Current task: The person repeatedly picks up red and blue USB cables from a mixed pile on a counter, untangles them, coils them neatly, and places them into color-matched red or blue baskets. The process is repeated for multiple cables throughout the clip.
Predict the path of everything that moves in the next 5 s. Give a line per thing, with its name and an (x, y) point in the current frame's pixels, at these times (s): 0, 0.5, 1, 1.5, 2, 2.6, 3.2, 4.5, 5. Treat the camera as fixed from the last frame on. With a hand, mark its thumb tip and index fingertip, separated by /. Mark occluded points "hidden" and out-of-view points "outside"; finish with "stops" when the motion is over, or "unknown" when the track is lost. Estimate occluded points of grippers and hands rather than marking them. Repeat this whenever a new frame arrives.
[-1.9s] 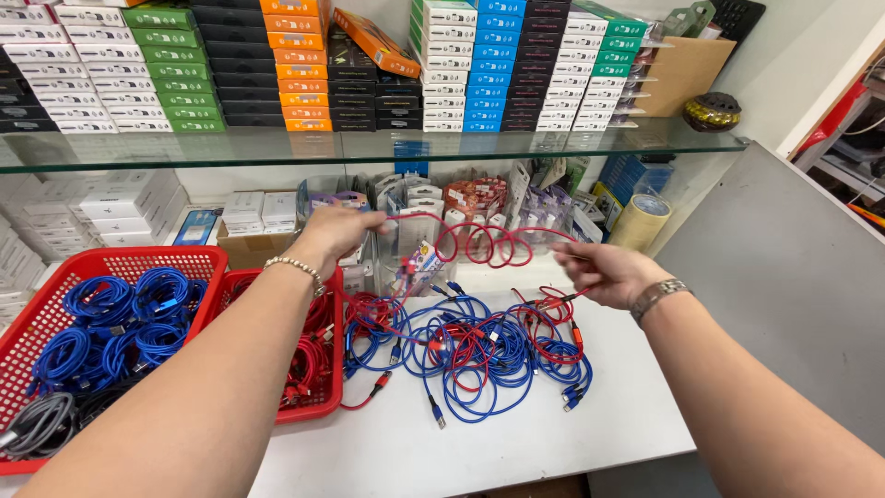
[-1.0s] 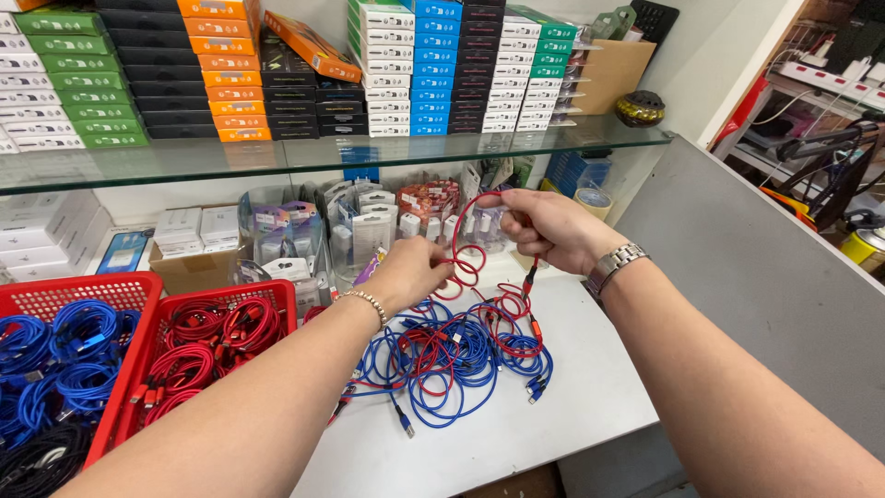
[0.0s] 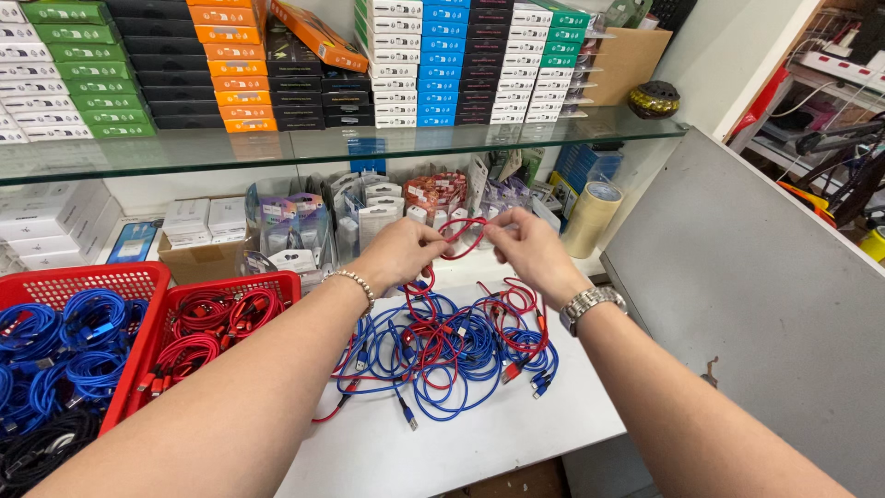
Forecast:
red braided USB cable: (463, 235) (454, 262) (481, 216) (465, 269) (451, 262) (490, 233) (456, 271) (453, 247) (463, 184)
left hand: (445, 249)/(448, 255) (462, 234)/(477, 239) (412, 240)/(423, 243) (456, 271)/(463, 277) (438, 254)/(441, 270) (421, 255)/(424, 268) (455, 274)/(457, 288) (454, 228)/(454, 246) (395, 229)/(406, 246)
right hand: (490, 232)/(492, 237) (439, 308)/(428, 281) (572, 251)/(565, 263) (483, 260)/(473, 268) (453, 268)/(451, 278) (549, 229)/(540, 246) (466, 252)/(465, 256) (473, 235)/(464, 243) (528, 186)/(514, 200)

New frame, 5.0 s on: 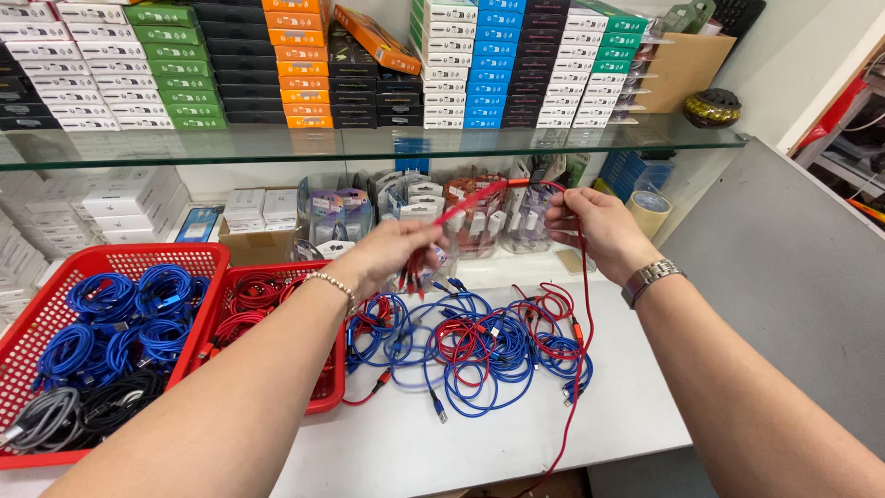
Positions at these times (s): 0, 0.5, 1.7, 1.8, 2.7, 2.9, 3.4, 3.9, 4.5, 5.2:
red braided USB cable: (509, 184) (522, 193) (515, 236) (527, 224) (529, 224) (544, 239) (507, 247) (505, 203) (524, 237) (476, 287)
left hand: (440, 224)/(449, 242) (460, 172)/(474, 181) (478, 254)/(486, 281) (491, 238)/(504, 265) (497, 221)/(509, 253) (540, 171)/(561, 184) (492, 242)/(485, 273) (511, 158)/(530, 171) (520, 191)/(531, 215) (512, 264)/(492, 287)
right hand: (574, 189)/(559, 202) (566, 228)/(556, 240) (547, 228)/(542, 247) (567, 207)/(574, 225) (578, 210)/(572, 227) (557, 226)/(556, 242) (546, 240)/(538, 254) (508, 282)/(486, 292) (568, 235)/(551, 243) (547, 252)/(543, 261)

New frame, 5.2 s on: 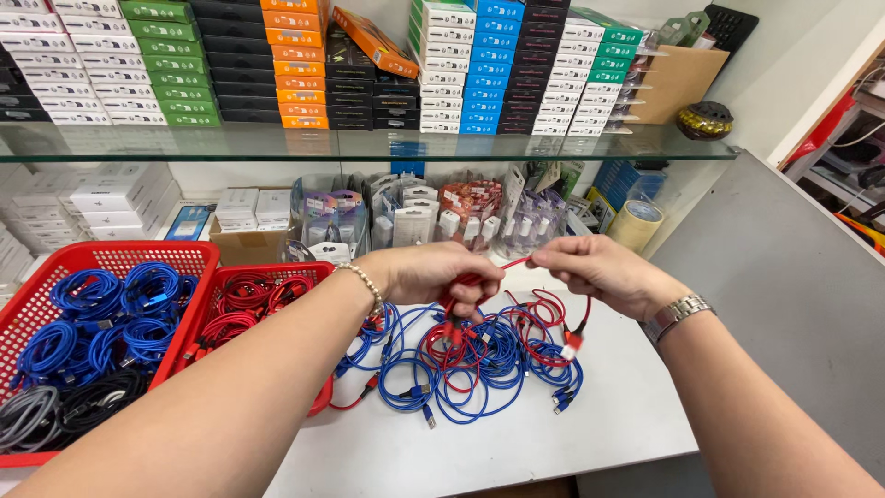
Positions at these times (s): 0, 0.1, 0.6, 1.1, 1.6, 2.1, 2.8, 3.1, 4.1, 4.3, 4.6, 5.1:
red braided USB cable: (467, 290) (496, 265) (462, 232) (475, 252) (513, 248) (519, 267) (495, 257) (464, 264) (219, 363) (216, 372) (223, 372) (229, 365)
left hand: (504, 268)/(483, 290) (504, 233)/(484, 251) (469, 200)/(476, 207) (491, 225)/(494, 245) (505, 233)/(500, 241) (528, 245)/(520, 261) (496, 250)/(479, 236) (441, 258)/(442, 252) (200, 370)/(200, 372) (201, 382)/(196, 387) (208, 372)/(180, 365) (383, 287)/(381, 288)
right hand: (539, 257)/(535, 266) (552, 237)/(554, 250) (475, 260)/(450, 266) (507, 244)/(498, 227) (546, 232)/(527, 239) (528, 262)/(520, 264) (517, 251)/(505, 246) (490, 259)/(478, 254) (251, 342)/(255, 332) (249, 352)/(253, 341) (250, 351)/(248, 331) (398, 289)/(395, 289)

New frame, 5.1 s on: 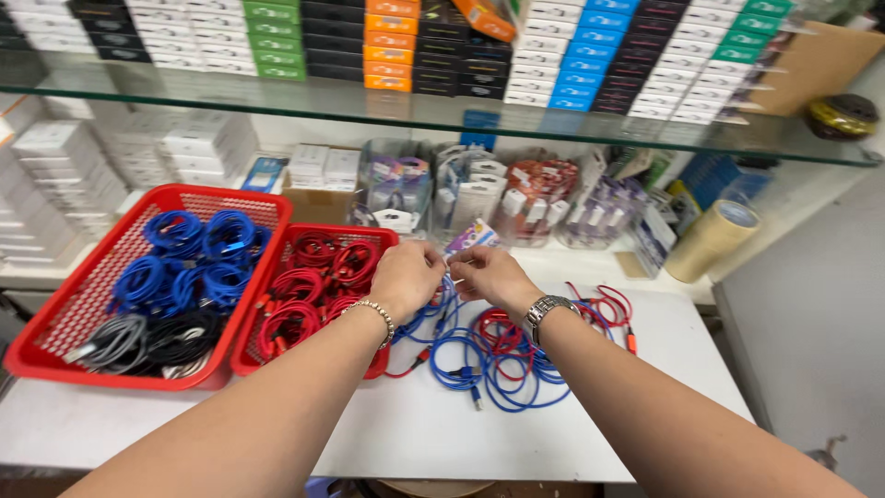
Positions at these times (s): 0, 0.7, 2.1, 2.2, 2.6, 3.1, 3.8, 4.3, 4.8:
blue braided USB cable: hidden (541, 335) (651, 170) (643, 190) (624, 233) (576, 225) (575, 279) (546, 271) (597, 273)
left hand: (440, 262)/(437, 263) (529, 292)/(521, 294) (501, 189)/(498, 195) (491, 210)/(485, 214) (611, 264)/(589, 227) (585, 167)/(599, 196) (511, 250)/(524, 249) (514, 247)/(529, 245) (508, 254)/(511, 260)
right hand: (454, 267)/(450, 266) (570, 380)/(554, 361) (827, 181)/(805, 196) (823, 182)/(801, 194) (644, 177)/(612, 171) (553, 303)/(545, 296) (626, 257)/(605, 272) (655, 336)/(649, 311) (676, 289)/(676, 288)

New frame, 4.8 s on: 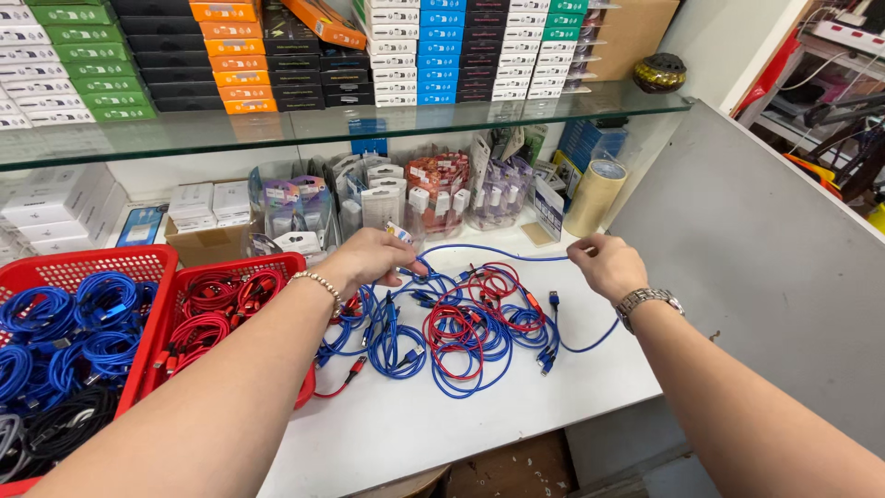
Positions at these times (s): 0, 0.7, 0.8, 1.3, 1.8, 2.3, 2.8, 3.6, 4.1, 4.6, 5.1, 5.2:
blue braided USB cable: (498, 250) (482, 230) (480, 243) (453, 246) (448, 228) (473, 232) (452, 213) (457, 265) (393, 288) (399, 268) (399, 241) (388, 244)
left hand: (414, 252)/(419, 256) (398, 215)/(399, 220) (419, 216)/(420, 221) (398, 266)/(393, 281) (391, 266)/(382, 293) (421, 244)/(431, 263) (402, 189)/(424, 193) (445, 269)/(458, 285) (322, 228)/(335, 218) (361, 277)/(367, 287) (387, 233)/(404, 252) (378, 213)/(397, 225)
right hand: (566, 249)/(566, 249) (535, 253)/(544, 246) (499, 235)/(500, 209) (485, 232)/(477, 219) (508, 208)/(503, 217) (514, 233)/(511, 208) (479, 256)/(463, 260) (490, 248)/(485, 254) (466, 312)/(457, 321) (450, 243)/(442, 257) (440, 225)/(440, 236) (428, 239)/(423, 248)

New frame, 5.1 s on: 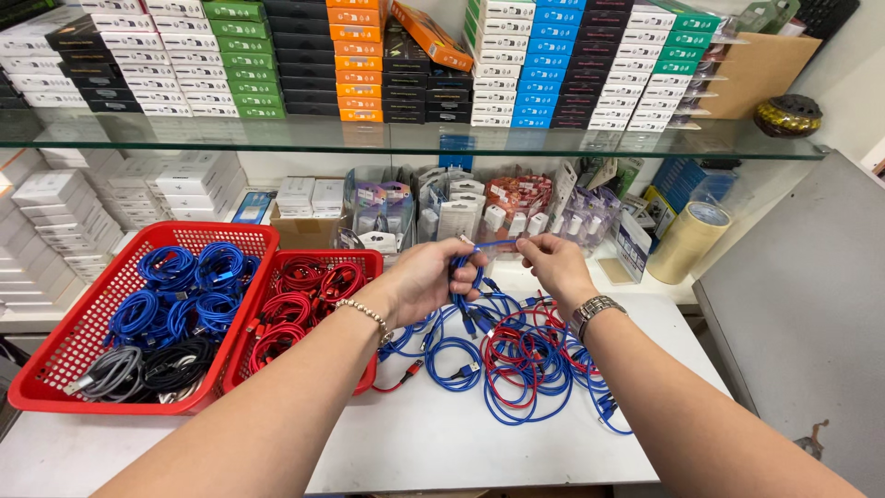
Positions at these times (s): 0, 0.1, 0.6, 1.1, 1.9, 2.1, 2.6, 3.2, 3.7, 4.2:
blue braided USB cable: (477, 253) (467, 254) (440, 275) (450, 256) (485, 252) (499, 257) (430, 260) (425, 263) (446, 237) (421, 297)
left hand: (469, 243)/(482, 264) (464, 223)/(480, 237) (443, 251)/(430, 258) (428, 248)/(432, 266) (400, 261)/(401, 281) (367, 255)/(371, 270) (423, 229)/(422, 236) (435, 241)/(435, 247) (425, 204)/(433, 211) (446, 292)/(413, 308)
right hand: (519, 243)/(516, 254) (505, 256)/(498, 264) (459, 284)/(453, 301) (523, 301)/(520, 288) (599, 220)/(592, 236) (610, 256)/(617, 270) (506, 253)/(495, 271) (472, 295)/(464, 304) (483, 284)/(473, 296) (475, 287)/(472, 286)

